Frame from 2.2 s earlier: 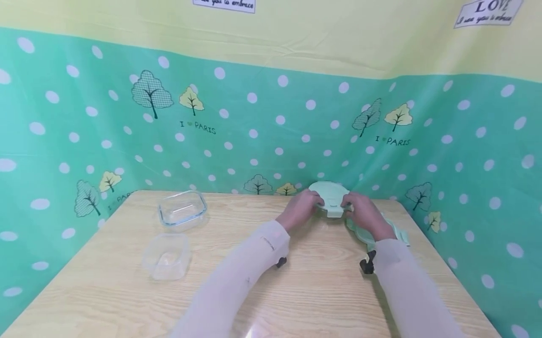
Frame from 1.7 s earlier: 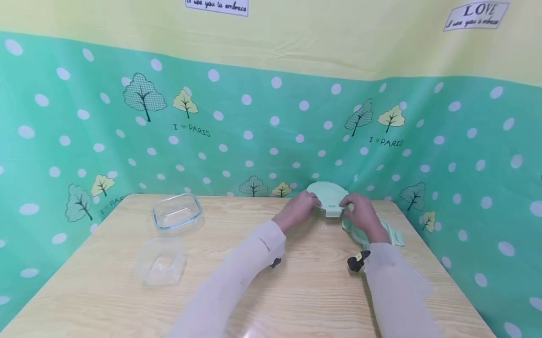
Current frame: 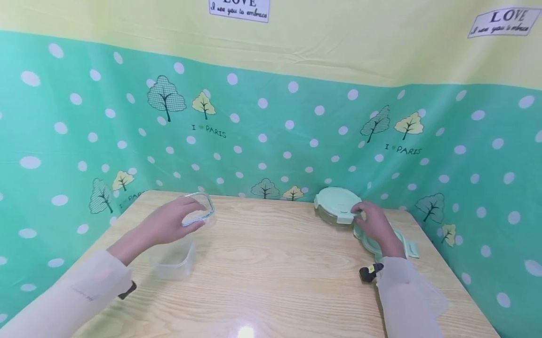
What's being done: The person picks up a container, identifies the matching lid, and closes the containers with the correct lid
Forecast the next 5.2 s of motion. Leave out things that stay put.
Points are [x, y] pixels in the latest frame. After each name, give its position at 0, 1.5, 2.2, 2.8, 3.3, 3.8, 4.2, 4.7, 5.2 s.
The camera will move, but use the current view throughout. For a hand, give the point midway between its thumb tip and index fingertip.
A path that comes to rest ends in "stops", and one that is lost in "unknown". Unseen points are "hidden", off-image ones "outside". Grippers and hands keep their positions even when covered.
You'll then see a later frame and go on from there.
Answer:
small translucent plastic container: [175, 260] [176, 256] [188, 249] [206, 242] [226, 233] [247, 227] [264, 226] [282, 226] [298, 231]
left hand: [201, 218] [165, 253] [180, 245] [199, 237] [219, 231] [239, 225] [257, 223] [276, 224] [290, 231]

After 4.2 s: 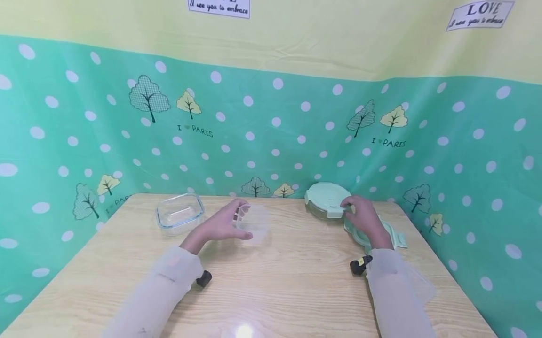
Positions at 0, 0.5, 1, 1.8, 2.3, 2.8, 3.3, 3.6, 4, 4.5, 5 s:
small translucent plastic container: [252, 224] [270, 224] [286, 228] [287, 233] stops
translucent square plastic lid: [424, 284] [424, 284] [424, 284] [424, 284] [424, 284] [424, 284] [424, 284] [424, 284] [424, 284] [397, 279] [393, 277]
left hand: [247, 221] [266, 222] [281, 228] stops
right hand: [342, 210] [342, 210] [342, 210] [343, 210] [343, 198] [354, 194] [377, 208] [391, 228] [400, 247] [411, 269] [411, 267]

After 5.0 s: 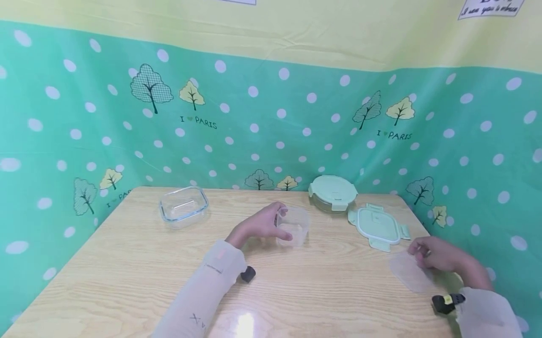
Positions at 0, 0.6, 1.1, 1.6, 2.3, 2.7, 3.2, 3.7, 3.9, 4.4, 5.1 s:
translucent square plastic lid: [412, 270] [406, 259] [396, 236] [374, 220] [335, 198] [317, 198] [304, 195] [300, 192] [299, 191] stops
left hand: [286, 225] [286, 225] [287, 226] [287, 226] [287, 226] [287, 224] [285, 206] [280, 195] [279, 193] stops
right hand: [416, 259] [411, 248] [401, 224] [379, 205] [345, 190] [327, 188] [314, 187] [309, 188] [308, 187] [304, 186] [304, 192]

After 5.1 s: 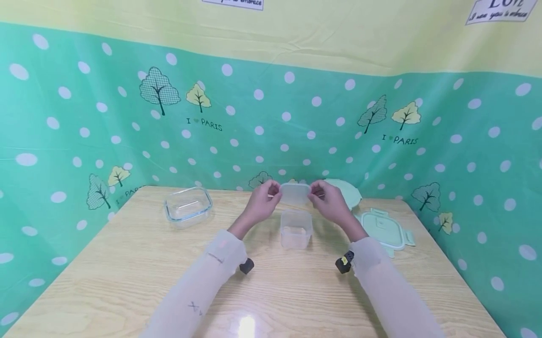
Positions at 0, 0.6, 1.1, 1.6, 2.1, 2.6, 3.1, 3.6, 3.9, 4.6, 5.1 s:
translucent square plastic lid: [295, 194] [297, 203] [296, 205] [296, 214] [296, 220] stops
left hand: [278, 193] [279, 205] [277, 208] [276, 215] [276, 222] [276, 222] [276, 222] [277, 224] [277, 226] [281, 232] [283, 229]
right hand: [306, 194] [310, 205] [308, 210] [308, 219] [310, 225] [309, 226] [310, 227] [310, 230] [310, 232] [305, 233] [304, 232]

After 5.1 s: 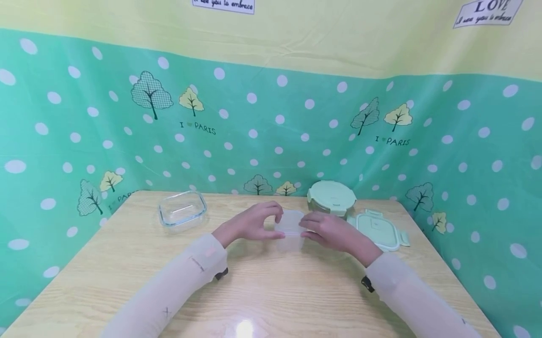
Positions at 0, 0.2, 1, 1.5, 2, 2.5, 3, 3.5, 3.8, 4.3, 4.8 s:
small translucent plastic container: [290, 236] [290, 235] [290, 237] [291, 237] [289, 235] [290, 227] [293, 216] [294, 209] [296, 206] stops
translucent square plastic lid: [290, 223] [290, 222] [290, 225] [291, 225] [289, 224] [291, 214] [293, 205] [294, 197] [296, 194] stops
left hand: [277, 232] [277, 232] [277, 236] [279, 235] [281, 238] [282, 230] [284, 218] [287, 208] [288, 206] [288, 204] [281, 205]
right hand: [299, 234] [299, 235] [299, 238] [298, 239] [293, 240] [296, 230] [298, 218] [300, 209] [301, 206] stops

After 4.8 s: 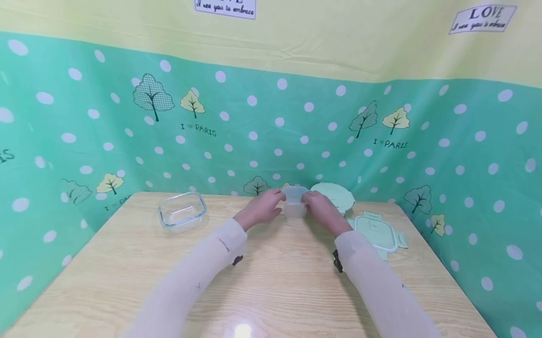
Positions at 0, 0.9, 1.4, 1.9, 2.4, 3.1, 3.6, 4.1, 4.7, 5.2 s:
square glass container: [182, 212] [182, 212] [182, 212] [182, 212] [183, 212] [184, 212] [188, 215] [197, 220] [212, 229] [224, 234]
left hand: [280, 206] [237, 206] [194, 203] [167, 200] [160, 203] [161, 205] [163, 207] [173, 212] [193, 218] [205, 221]

